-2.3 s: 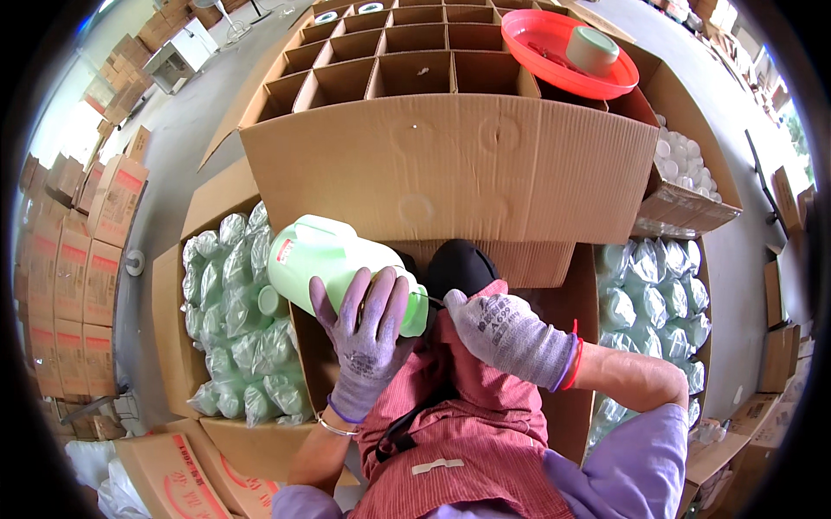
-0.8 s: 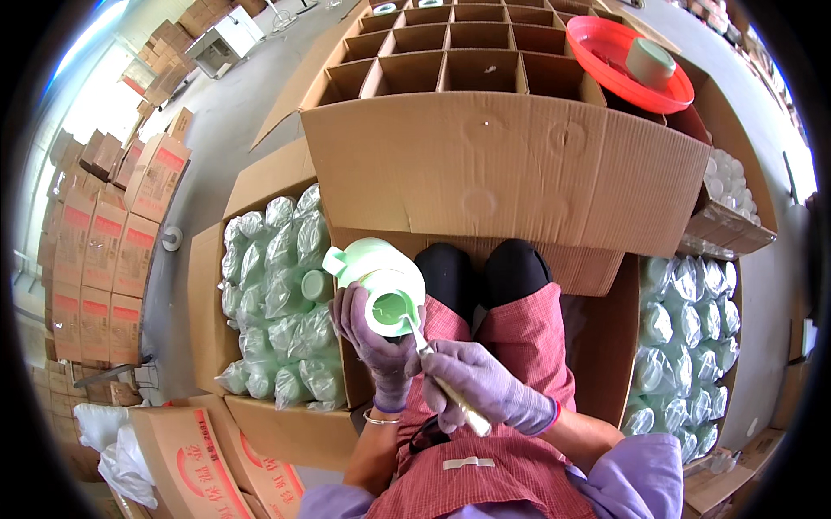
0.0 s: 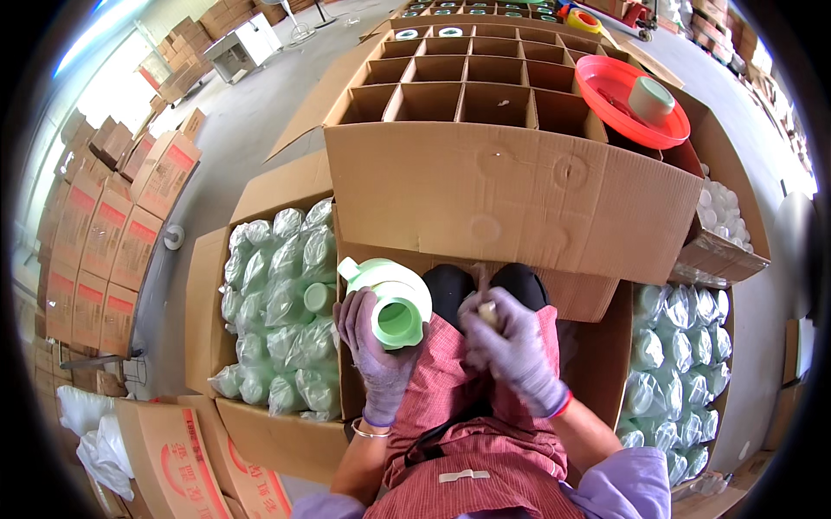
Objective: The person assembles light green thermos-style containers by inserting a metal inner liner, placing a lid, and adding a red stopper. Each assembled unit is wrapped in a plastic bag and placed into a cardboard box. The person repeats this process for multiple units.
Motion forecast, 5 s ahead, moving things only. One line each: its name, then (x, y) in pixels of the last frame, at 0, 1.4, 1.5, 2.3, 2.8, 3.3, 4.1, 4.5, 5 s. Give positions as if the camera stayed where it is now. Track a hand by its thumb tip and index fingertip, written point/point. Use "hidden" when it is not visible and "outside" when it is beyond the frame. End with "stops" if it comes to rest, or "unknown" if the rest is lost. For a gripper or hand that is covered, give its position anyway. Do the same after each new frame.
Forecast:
light green thermos shell: (390, 298) (471, 367) (472, 373) (491, 349) stops
wooden-handled knife: (487, 306) (643, 118) stops
round green base cap with black center: hidden (470, 337) (469, 338) (450, 277) (483, 229) (527, 84) stops
shiny silver inner liner: (449, 32) (449, 32) (449, 32) (449, 32) (449, 32) (449, 32) outside (437, 186) (436, 300)
left hand: (424, 325)/(371, 293) (404, 312)/(433, 306) (411, 316)/(439, 308) (428, 328)/(453, 272) (476, 285)/(474, 222) (421, 127)/(415, 131) (416, 117)/(408, 104) (368, 200)/(432, 183) (406, 287)/(420, 255)
right hand: (462, 321)/(465, 311) (508, 336)/(504, 313) (503, 348)/(497, 322) (466, 329)/(469, 271) (503, 223)/(482, 217) (458, 35)/(465, 26) outside (465, 213)/(446, 154) (532, 356)/(523, 332)

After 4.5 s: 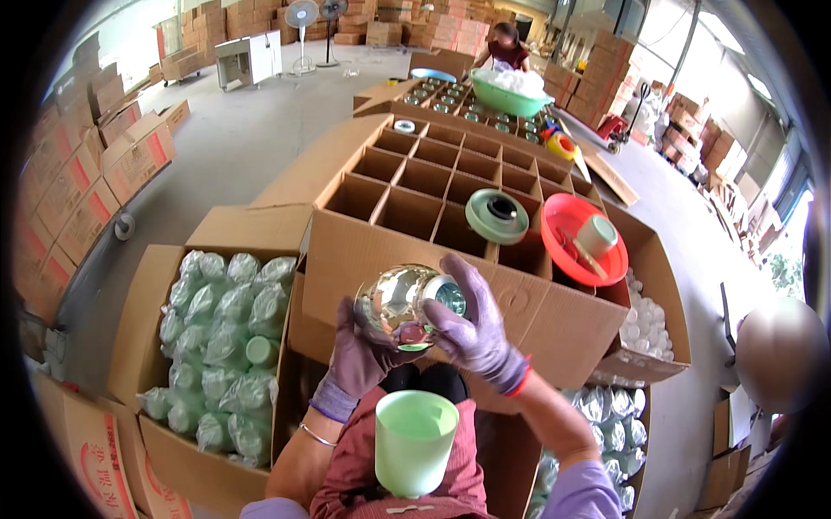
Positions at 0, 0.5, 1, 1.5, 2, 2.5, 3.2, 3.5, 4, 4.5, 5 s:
light green thermos shell: (415, 444) (415, 444) (338, 460) (338, 453) (349, 442) (358, 406) (406, 455) (402, 454) (402, 454) (402, 454) (406, 468)
round green base cap with black center: (497, 215) (497, 215) (497, 215) (497, 215) (497, 215) (497, 215) (495, 214) (435, 275) (404, 335) (414, 383) (410, 425)
shiny silver inner liner: (405, 306) (380, 389) (384, 464) (358, 447) (368, 436) (387, 436) (408, 434) (407, 438) (407, 438) (407, 438) hidden
left hand: (337, 295)/(393, 290) (356, 375)/(367, 346) (315, 477)/(306, 450) (339, 468)/(333, 432) (372, 466)/(366, 427) (324, 402)/(331, 380) (408, 443)/(395, 420) (390, 350)/(410, 331) (390, 343)/(416, 331) (414, 419)/(416, 377) (405, 452)/(420, 419)
right hand: (424, 334)/(424, 292) (455, 440)/(448, 420) (411, 484)/(381, 434) (376, 478)/(354, 410) (380, 469)/(371, 399) (417, 456)/(426, 420) (490, 213)/(478, 191) (446, 300)/(440, 264) (421, 376)/(431, 328) (449, 372)/(440, 374) (417, 420)/(415, 397)

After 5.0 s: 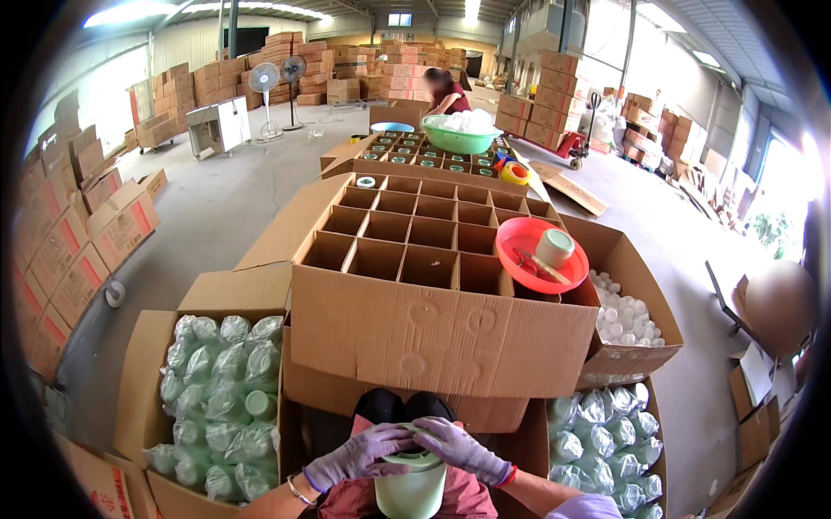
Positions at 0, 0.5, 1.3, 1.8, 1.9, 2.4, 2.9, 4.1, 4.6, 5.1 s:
light green thermos shell: (410, 489) (422, 487) (442, 455) (411, 430) (399, 424) (365, 420) (388, 411) (369, 416) stops
round green base cap with black center: (409, 449) (434, 467) (488, 450) (463, 423) (444, 415) (404, 420) (437, 403) (407, 400) (398, 402) (396, 399)
left hand: (406, 474)/(417, 441) (391, 454)/(386, 430) (411, 450)/(423, 430) (381, 414)/(385, 401) (373, 402)/(379, 393) (362, 391)/(368, 389) (363, 379)/(370, 374) (332, 393)/(340, 393) stops
right hand: (415, 444)/(411, 425) (446, 469)/(436, 445) (491, 407)/(459, 404) (466, 413)/(463, 382) (452, 437)/(446, 391) (401, 455)/(388, 415) (445, 396)/(440, 355) (414, 419)/(410, 378) (534, 252)/(537, 253) (524, 274)/(532, 266)

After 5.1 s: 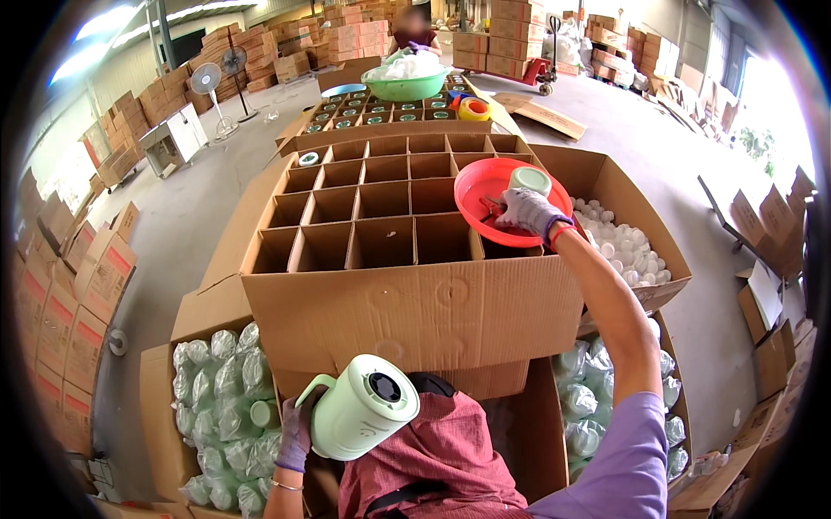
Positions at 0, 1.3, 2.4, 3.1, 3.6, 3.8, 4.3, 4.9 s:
light green thermos shell: (360, 410) (356, 415) (389, 424) (398, 460) (346, 399) (362, 386) (360, 394) (357, 394)
round green base cap with black center: (384, 388) (396, 398) (425, 393) (381, 424) hidden hidden hidden hidden
small red tightening tool: (495, 208) (389, 379) (421, 360) (507, 228) stops
left hand: (317, 395)/(326, 396) (312, 400)/(323, 398) (340, 421)/(345, 412) (360, 466)/(371, 453) (349, 445)/(348, 432) (348, 432)/(352, 427) (357, 442)/(357, 437) (352, 441)/(356, 432)
right hand: (499, 224)/(507, 213) (395, 396)/(399, 392) (408, 386)/(424, 385) (503, 199)/(507, 196) (599, 281)/(600, 272) (606, 287)/(604, 287) (593, 281)/(594, 275) (445, 409)/(434, 377)

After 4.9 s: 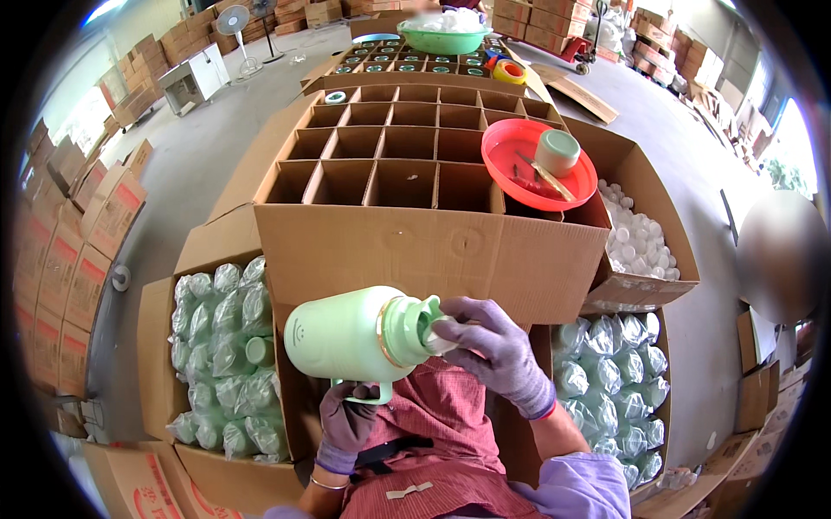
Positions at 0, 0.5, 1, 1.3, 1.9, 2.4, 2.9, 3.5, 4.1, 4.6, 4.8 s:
light green thermos shell: (357, 336) (352, 335) (348, 320) (334, 321) (340, 306) (328, 304) (306, 322) (321, 311) (401, 427) stops
white stopper: (440, 333) (425, 332) (433, 304) (430, 321) (385, 267) hidden hidden hidden hidden hidden hidden
light green cup lid: (557, 152) (557, 152) (557, 152) (557, 152) (554, 151) (401, 297) (381, 338) (401, 294) (385, 373) (372, 377) (372, 377)
clear plastic bag: hidden hidden hidden hidden hidden hidden hidden hidden (217, 359) (209, 345) (192, 307)
left hand: (346, 384)/(351, 376) (349, 390)/(357, 380) (351, 374)/(357, 362) (346, 375)/(348, 365) (333, 358)/(338, 345) (324, 355)/(335, 342) (308, 364)/(322, 354) (353, 368)/(357, 353) (272, 378)/(259, 360) (203, 341)/(207, 339) (143, 289)/(153, 275)
right hand: (447, 361)/(441, 324) (407, 347)/(406, 299) (396, 324)/(436, 241) (406, 323)/(414, 271) (538, 156)/(550, 127) (402, 341)/(406, 265) (393, 386)/(386, 351) (418, 331)/(415, 252) (394, 348)/(388, 350) (390, 331)/(380, 324) (321, 347)/(294, 297)

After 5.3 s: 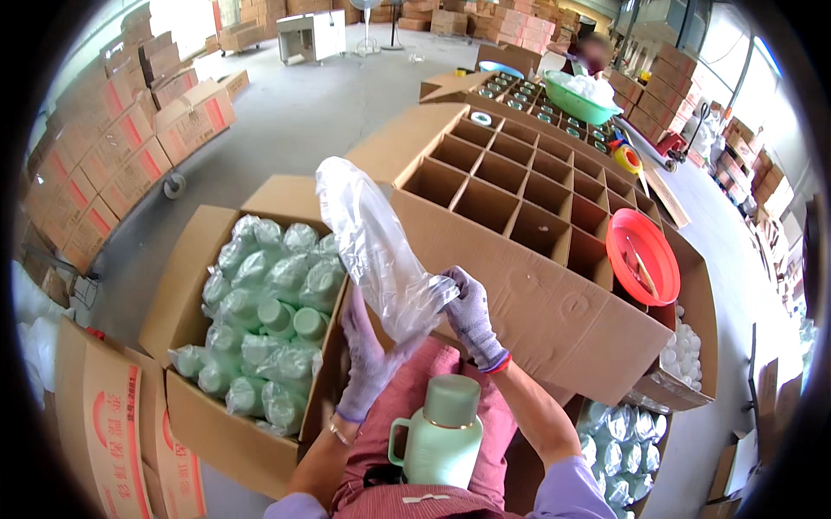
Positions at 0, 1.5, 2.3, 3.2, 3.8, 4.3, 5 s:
light green thermos shell: (439, 452) (423, 441) (192, 335) (196, 344) hidden hidden hidden
light green cup lid: (451, 400) (424, 393) (167, 330) hidden hidden hidden hidden
clear plastic bag: (379, 253) (417, 423) (182, 333) (191, 339) hidden hidden hidden
light green thermos shell: (312, 337) (312, 337) (312, 337) (313, 347) (325, 329) (461, 425) (471, 425)
light green cup lid: (309, 323) (309, 323) (309, 323) (313, 333) (291, 275) (474, 405) (656, 245)
left hand: (420, 339)/(354, 287) (389, 450)/(396, 436) (201, 353)/(200, 360) (303, 353)/(301, 354) (270, 307)/(269, 291) (433, 374)/(448, 366) (458, 394)/(464, 384)
right hand: (436, 289)/(437, 286) (475, 495)/(471, 490) (417, 377)/(412, 367) (398, 371)/(396, 362) (366, 368)/(395, 293) (467, 433)/(480, 387) (651, 251)/(672, 246)

